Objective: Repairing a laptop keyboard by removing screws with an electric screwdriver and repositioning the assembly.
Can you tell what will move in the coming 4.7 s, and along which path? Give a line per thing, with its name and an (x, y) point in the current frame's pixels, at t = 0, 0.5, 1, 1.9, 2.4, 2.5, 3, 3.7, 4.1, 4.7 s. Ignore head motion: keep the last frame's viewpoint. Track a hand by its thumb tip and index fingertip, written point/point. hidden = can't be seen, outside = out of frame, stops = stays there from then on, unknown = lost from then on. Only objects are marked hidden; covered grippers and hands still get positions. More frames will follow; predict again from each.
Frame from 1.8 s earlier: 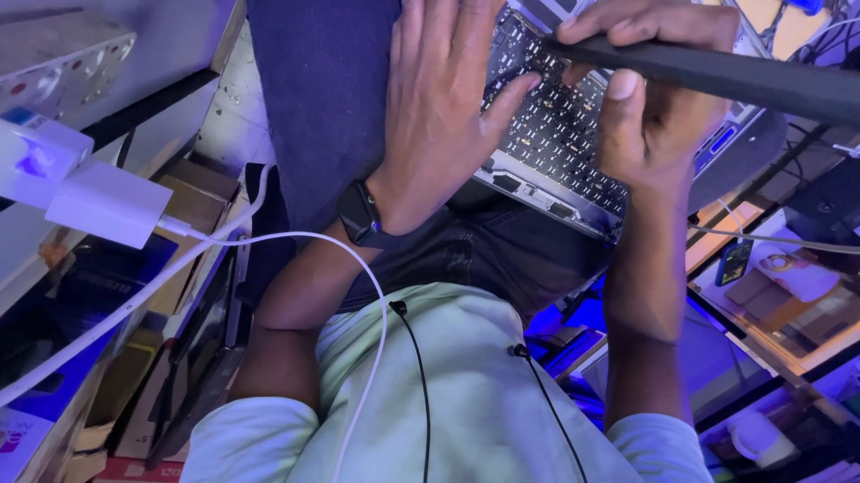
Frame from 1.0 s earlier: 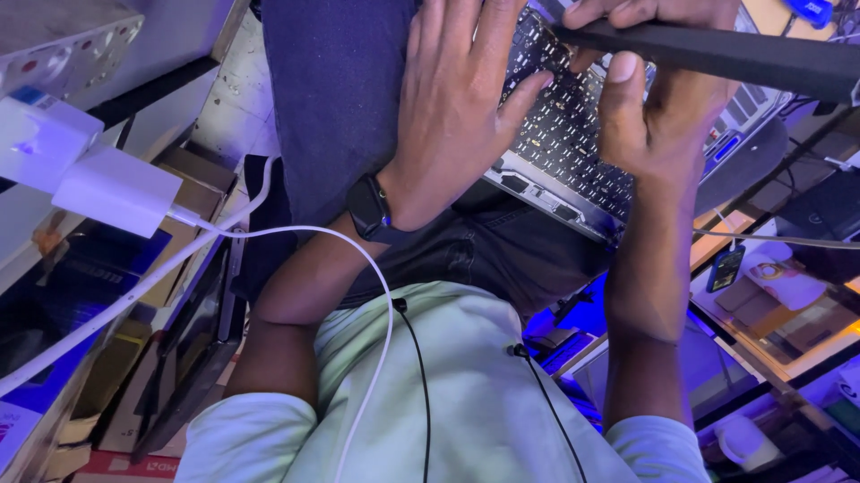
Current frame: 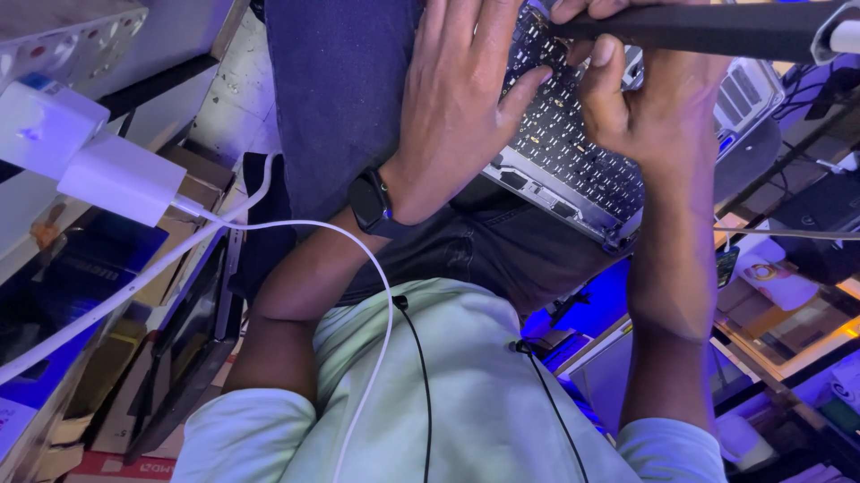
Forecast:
black electric screwdriver: (701, 30) (700, 37) (698, 38) (696, 47) (681, 61) (682, 60) (703, 52) (834, 80) outside outside
laptop top case with keyboard: (591, 94) (589, 96) (586, 93) (585, 92) (625, 76) (622, 75) (601, 75) (602, 75) (617, 88) (617, 88)
small metal screwdriver bit: hidden hidden hidden hidden hidden hidden hidden (611, 63) (684, 112) (776, 176)
left hand: (541, 74)/outside (539, 73)/outside (540, 73)/outside (542, 72)/outside (549, 68)/outside (547, 69)/outside (546, 69)/outside (581, 76)/(586, 14) (654, 118)/(671, 105) outside
right hand: (607, 36)/(609, 7) (606, 27)/(615, 1) (607, 29)/(618, 4) (605, 29)/(618, 6) (606, 41)/(618, 14) (605, 41)/(618, 14) (615, 32)/(629, 7) (757, 86)/(766, 48) (850, 148)/(856, 111) outside

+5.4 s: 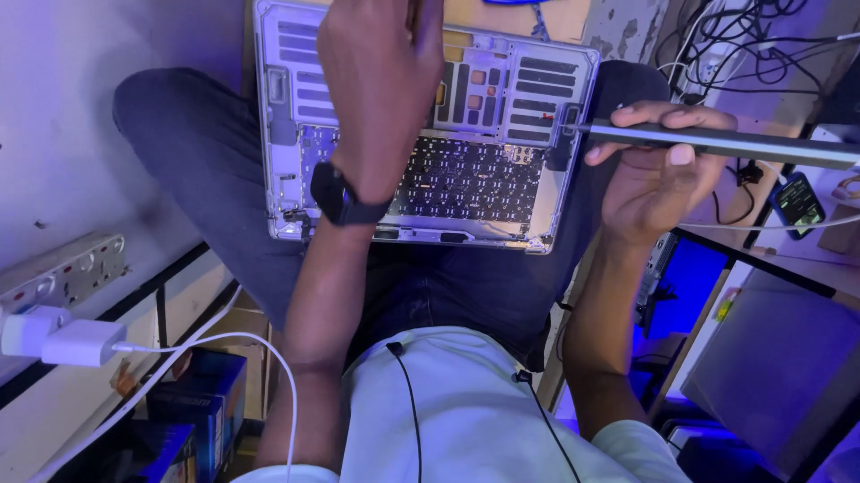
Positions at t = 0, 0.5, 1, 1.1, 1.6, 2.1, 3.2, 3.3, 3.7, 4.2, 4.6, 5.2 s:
black electric screwdriver: (719, 144) (453, 122) (428, 116) (439, 116) (474, 127) (498, 132) (483, 142) (479, 141) (477, 143) (476, 146) (476, 146) (482, 160)
small metal screwdriver bit: (571, 127) (335, 152) (330, 137) (345, 138) (378, 138) (409, 138) hidden hidden hidden hidden hidden hidden
left hand: (428, 1)/outside (350, 158)/(293, 121) (363, 155)/(276, 112) (364, 156)/(274, 113) (353, 151)/(266, 115) (314, 153)/(248, 116) (423, 207)/(403, 155) stops
right hand: (683, 142)/(681, 122) (393, 144)/(397, 116) (378, 128)/(383, 106) (391, 125)/(396, 104) (426, 131)/(438, 110) (462, 134)/(478, 111) (438, 139)/(447, 116) (437, 139)/(448, 117) (436, 141)/(449, 118) (432, 144)/(443, 122) (431, 144)/(439, 123) (417, 144)/(425, 129)

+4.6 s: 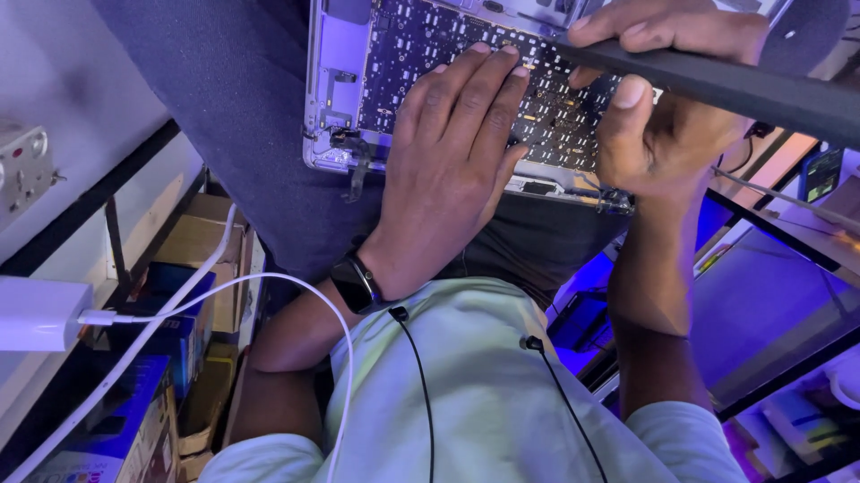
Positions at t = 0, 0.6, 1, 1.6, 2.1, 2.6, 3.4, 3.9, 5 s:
black electric screwdriver: (715, 81) (696, 102) (702, 94) (703, 95) (710, 87) (727, 68) (725, 87) (714, 86) (720, 79)
right hand: (629, 63)/(647, 28) (579, 58)/(604, 35) (585, 57)/(607, 33) (630, 79)/(669, 43) (663, 85)/(694, 41) (684, 71)/(740, 32) (687, 92)/(713, 46) (660, 86)/(689, 45) (680, 78)/(699, 44)

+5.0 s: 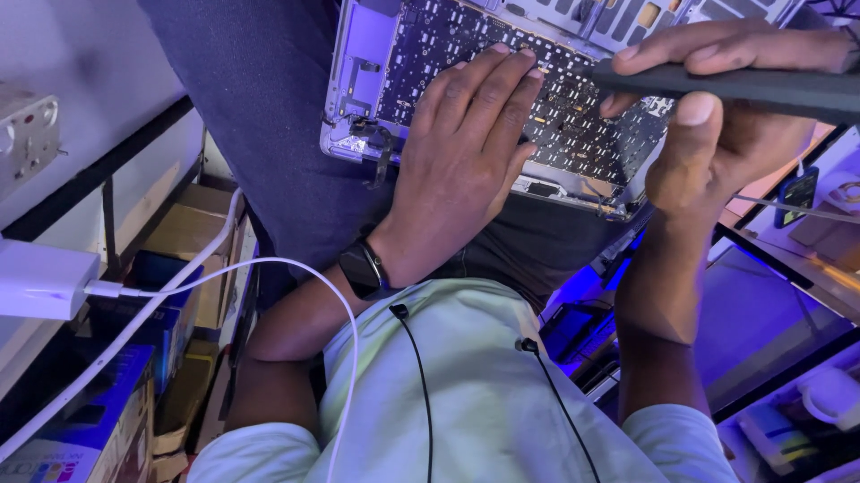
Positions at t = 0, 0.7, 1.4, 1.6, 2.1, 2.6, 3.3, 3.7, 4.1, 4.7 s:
black electric screwdriver: (732, 87) (726, 83) (748, 96) (746, 96) (753, 102) (763, 99) (775, 102) (782, 103) (774, 108) (738, 91)
right hand: (695, 85)/(714, 55) (679, 86)/(699, 44) (663, 81)/(686, 44) (655, 77)/(680, 42) (658, 74)/(682, 44) (662, 70)/(682, 44) (679, 78)/(689, 51) (651, 64)/(701, 44) (671, 81)/(690, 53) (652, 70)/(673, 35)

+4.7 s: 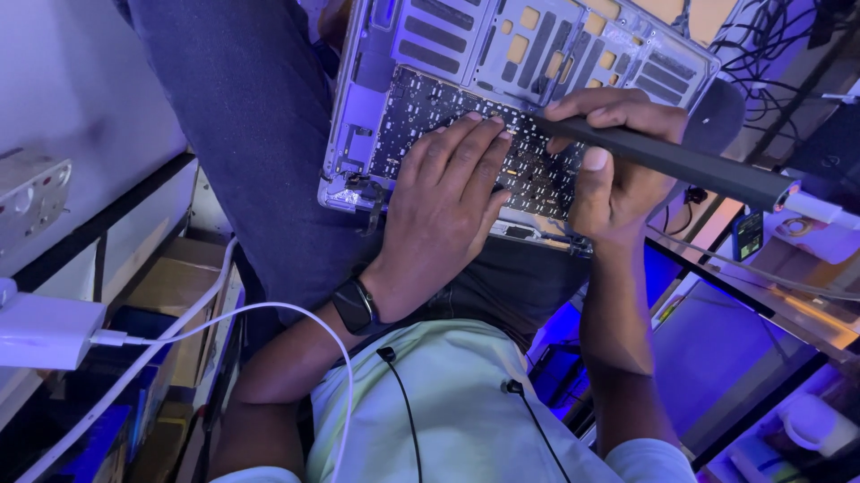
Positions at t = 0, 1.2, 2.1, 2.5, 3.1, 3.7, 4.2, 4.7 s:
black electric screwdriver: (665, 157) (669, 155) (649, 157) (645, 160) (641, 154) (647, 153) (657, 147) (654, 147)
right hand: (598, 140)/(612, 114) (598, 135)/(610, 114) (560, 130)/(587, 112) (570, 135)/(585, 114) (575, 139)/(582, 115) (576, 132)/(585, 114) (582, 127)/(588, 110) (583, 128)/(588, 110)

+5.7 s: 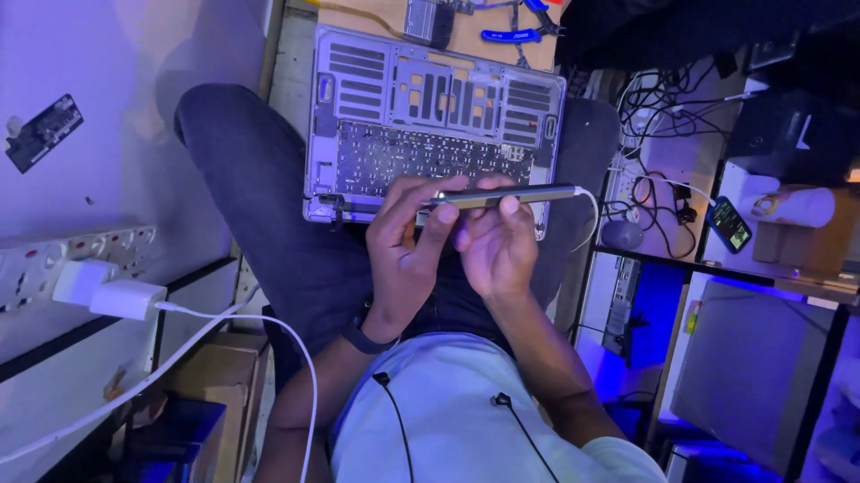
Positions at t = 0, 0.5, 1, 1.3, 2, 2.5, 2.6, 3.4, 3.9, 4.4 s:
black electric screwdriver: (503, 196) (503, 199) (489, 198) (495, 198) (504, 200) (520, 202) (518, 204) (526, 201) (564, 199) (549, 200)
small metal screwdriver bit: (426, 204) hidden hidden hidden (447, 221) (454, 222) (450, 221) (452, 221) (390, 203) (469, 219)
left hand: (454, 204)/(464, 177) (440, 220)/(450, 190) (450, 232)/(447, 213) (464, 238)/(462, 224) (447, 228)/(442, 217) (461, 222)/(460, 215) (457, 221)/(456, 216) (460, 223)/(458, 217) (391, 208)/(383, 207) (457, 218)/(453, 212)
right hand: (514, 199)/(489, 184) (506, 204)/(483, 185) (491, 204)/(472, 190) (498, 205)/(476, 192) (510, 204)/(492, 188) (514, 210)/(499, 194) (513, 211)/(497, 196) (528, 202)/(502, 196) (570, 196)/(546, 186) (555, 201)/(531, 195)

